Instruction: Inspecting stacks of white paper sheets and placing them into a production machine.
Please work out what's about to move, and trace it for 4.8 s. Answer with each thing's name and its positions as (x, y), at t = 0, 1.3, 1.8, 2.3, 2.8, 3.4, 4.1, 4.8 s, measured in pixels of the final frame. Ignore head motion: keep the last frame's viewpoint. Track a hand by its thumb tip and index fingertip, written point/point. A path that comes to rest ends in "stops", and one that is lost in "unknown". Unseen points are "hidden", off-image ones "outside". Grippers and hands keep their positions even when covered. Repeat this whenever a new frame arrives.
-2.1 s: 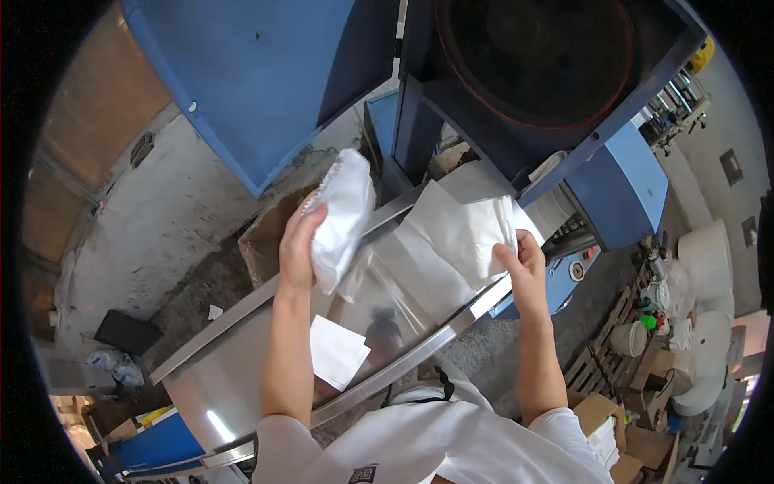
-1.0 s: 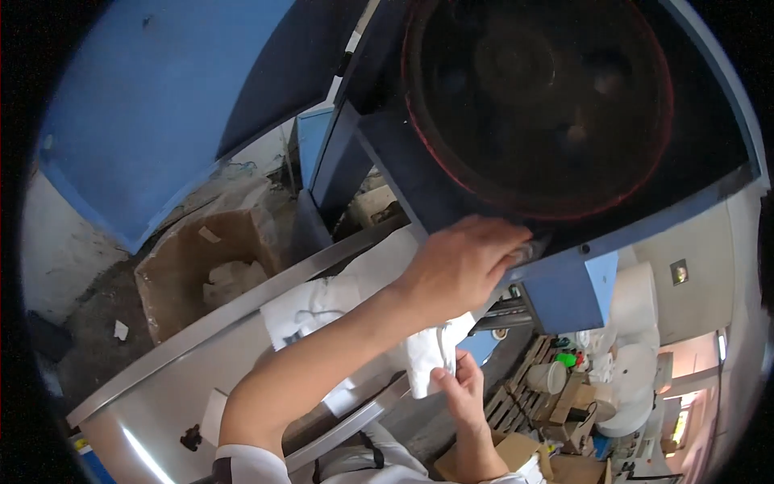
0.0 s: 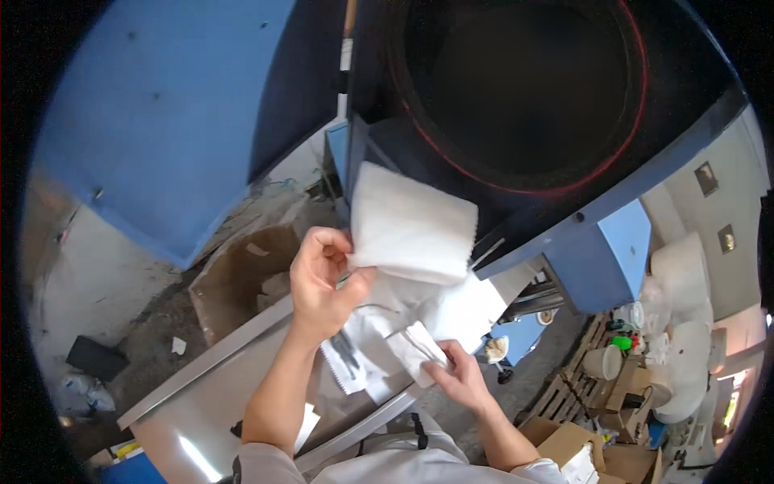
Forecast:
stack of white paper napkins: (418, 352) (391, 350) (394, 334) (391, 320) (387, 315) (355, 329) (355, 333) (366, 332)
small bundle of white napkins: (414, 225) (400, 294) (402, 293) (415, 285) (414, 289) hidden hidden hidden
left hand: (370, 274)/(349, 250) (344, 353)/(356, 355) (397, 351)/(389, 313) (366, 340)/(363, 319) (360, 339)/(352, 308) (370, 351)/(379, 330) (353, 342)/(370, 326) (358, 346)/(367, 329)
right hand: (428, 366)/(435, 352) (406, 344)/(400, 326) (402, 330)/(404, 313) (414, 332)/(411, 309) (407, 322)/(407, 307) (387, 350)/(380, 334) (368, 373)/(406, 307) (395, 340)/(411, 309)

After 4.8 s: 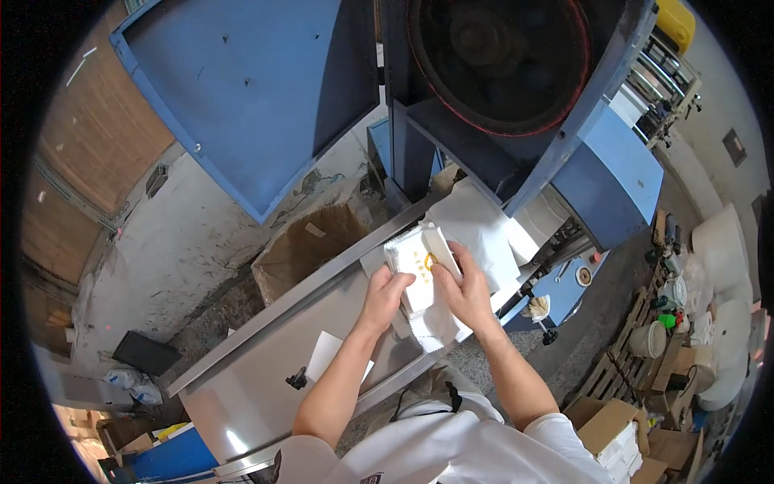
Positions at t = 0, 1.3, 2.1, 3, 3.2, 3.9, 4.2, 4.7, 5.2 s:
stack of white paper napkins: (421, 264) (409, 264) (424, 271) (416, 275) (418, 276) (428, 291) (427, 290) (435, 306) (434, 317)
left hand: (414, 276)/(421, 264) (392, 259)/(408, 251) (413, 267)/(422, 264) (390, 267)/(418, 259) (377, 269)/(416, 258) (416, 291)/(422, 278) (408, 291)/(412, 273) (410, 298)/(420, 285) (420, 310)/(425, 297)
right hand: (445, 267)/(457, 243) (446, 286)/(425, 266) (429, 287)/(436, 267) (418, 316)/(440, 258) (421, 322)/(444, 257) (459, 281)/(452, 263) (439, 312)/(443, 264) (462, 299)/(453, 290) (457, 307)/(448, 309)

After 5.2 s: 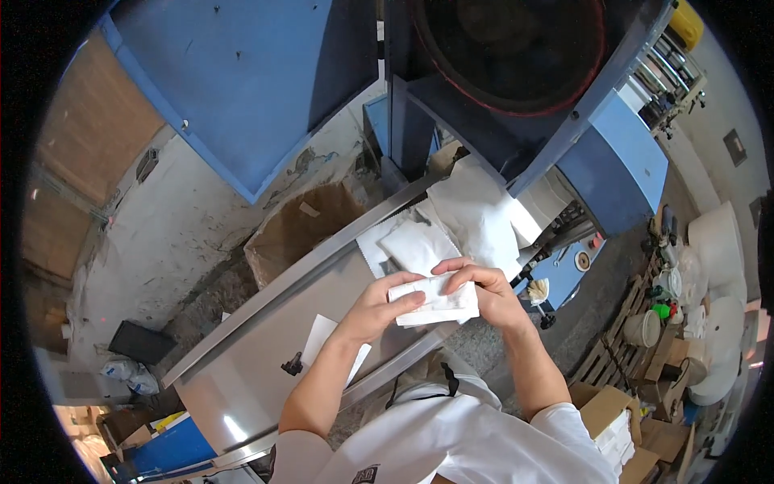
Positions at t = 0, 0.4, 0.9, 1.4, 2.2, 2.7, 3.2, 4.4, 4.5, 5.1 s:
white cloth with zigzag edges: (417, 248) (417, 248) (417, 248) (417, 248) (465, 240) (419, 269) (404, 257) (563, 274) (574, 268) (576, 311)
stack of white paper napkins: (435, 300) (431, 306) (452, 308) (485, 302) (500, 297) (487, 297) (490, 287) (446, 282) (448, 282) (461, 256)
left hand: (421, 292)/(425, 278) (427, 307)/(423, 289) (438, 300)/(435, 280) (435, 273)/(432, 269) (451, 256)/(439, 260) (381, 277)/(381, 278) (373, 253)/(375, 243) (417, 273)/(434, 242) (424, 268)/(436, 246) (436, 287)/(443, 254)
right hand: (460, 289)/(450, 292) (453, 310)/(448, 292) (463, 326)/(459, 318) (489, 315)/(483, 305) (503, 307)/(497, 298) (490, 308)/(484, 299) (493, 300)/(486, 289) (479, 284)/(469, 263) (482, 285)/(472, 262) (476, 281)/(469, 260)

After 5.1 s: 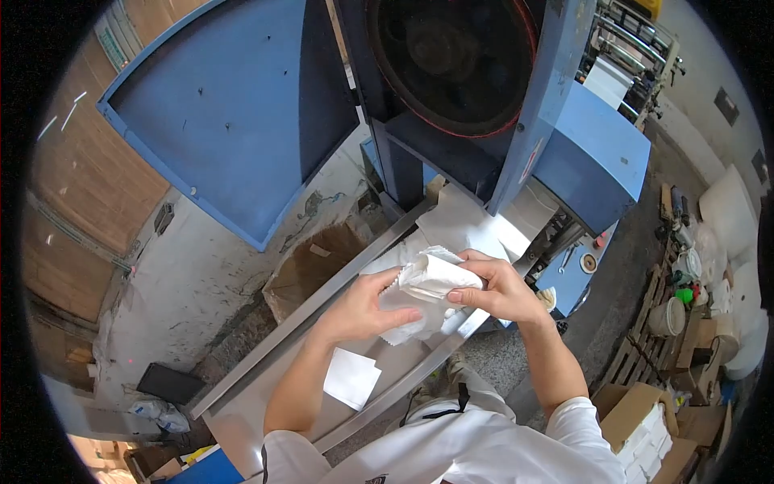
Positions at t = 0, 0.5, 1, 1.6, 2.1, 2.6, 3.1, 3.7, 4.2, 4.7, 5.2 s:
white cloth with zigzag edges: (414, 309) (413, 314) (410, 303) (406, 293) (436, 258) (439, 282) (395, 284) (426, 271) (453, 313) (468, 306) (416, 285)
stack of white paper napkins: (440, 278) (435, 281) (440, 286) (395, 253) (386, 251) (376, 248) (367, 245) hidden hidden hidden (509, 286)
left hand: (419, 309)/(424, 279) (428, 308)/(426, 276) (426, 318)/(424, 278) (382, 271)/(378, 242) (416, 304)/(428, 290) (423, 317)/(435, 301) (355, 262)/(347, 237) (421, 313)/(434, 295) (415, 249)/(438, 261) (441, 297)/(452, 274) (385, 273)/(390, 253)
right hand: (455, 299)/(449, 281) (451, 304)/(446, 284) (455, 307)/(448, 291) (475, 298)/(469, 271) (458, 276)/(431, 272) (455, 295)/(441, 290) (470, 262)/(468, 245) (447, 269)/(433, 261) (494, 341)/(473, 314) (506, 319)/(478, 303) (511, 271)/(498, 268)

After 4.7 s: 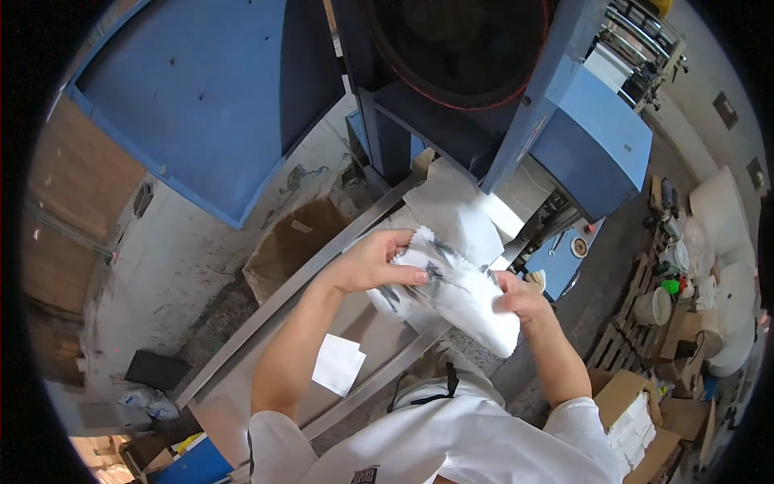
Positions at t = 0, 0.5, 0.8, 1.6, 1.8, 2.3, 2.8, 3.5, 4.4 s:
white cloth with zigzag edges: (457, 290) (399, 266) (401, 258) (399, 279) (406, 272) (416, 261) (417, 276) (406, 275) (404, 283)
stack of white paper napkins: hidden (500, 269) (480, 258) (436, 275) (436, 269) (437, 272) hidden hidden hidden
left hand: (428, 280)/(440, 255) (367, 253)/(372, 230) (404, 247)/(399, 192) (401, 273)/(413, 231) (422, 278)/(429, 248) (422, 275)/(418, 250) (418, 295)/(418, 267) (405, 293)/(403, 262) (395, 305)/(411, 272)
right hand: (498, 305)/(467, 286) (503, 253)/(488, 248) (480, 258)/(475, 237) (434, 267)/(434, 246) (432, 268)/(439, 246) (450, 272)/(450, 255) (453, 284)/(431, 238) (440, 298)/(432, 270) (445, 291)/(442, 266)

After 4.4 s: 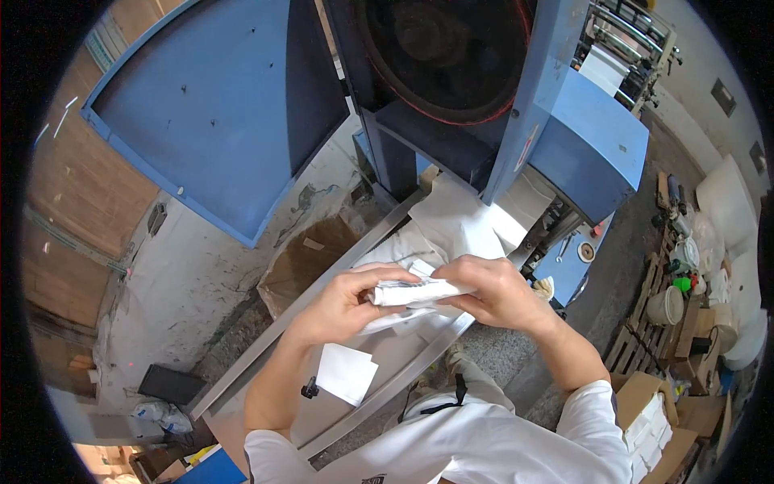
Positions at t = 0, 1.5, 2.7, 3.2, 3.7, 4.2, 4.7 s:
white cloth with zigzag edges: (411, 293) (426, 283) (423, 278) (421, 280) (422, 278) (418, 277) (415, 263)
left hand: (403, 314)/(417, 282) (392, 294)/(392, 260) (409, 281)/(402, 255) (426, 290)/(416, 263) (420, 285)/(412, 263) (416, 283)/(407, 267) (415, 262)/(411, 255)
right hand: (450, 299)/(446, 275) (445, 295)/(435, 265) (431, 282)/(435, 257) (433, 288)/(425, 255) (437, 275)/(424, 258) (431, 281)/(439, 264) (425, 277)/(438, 253)

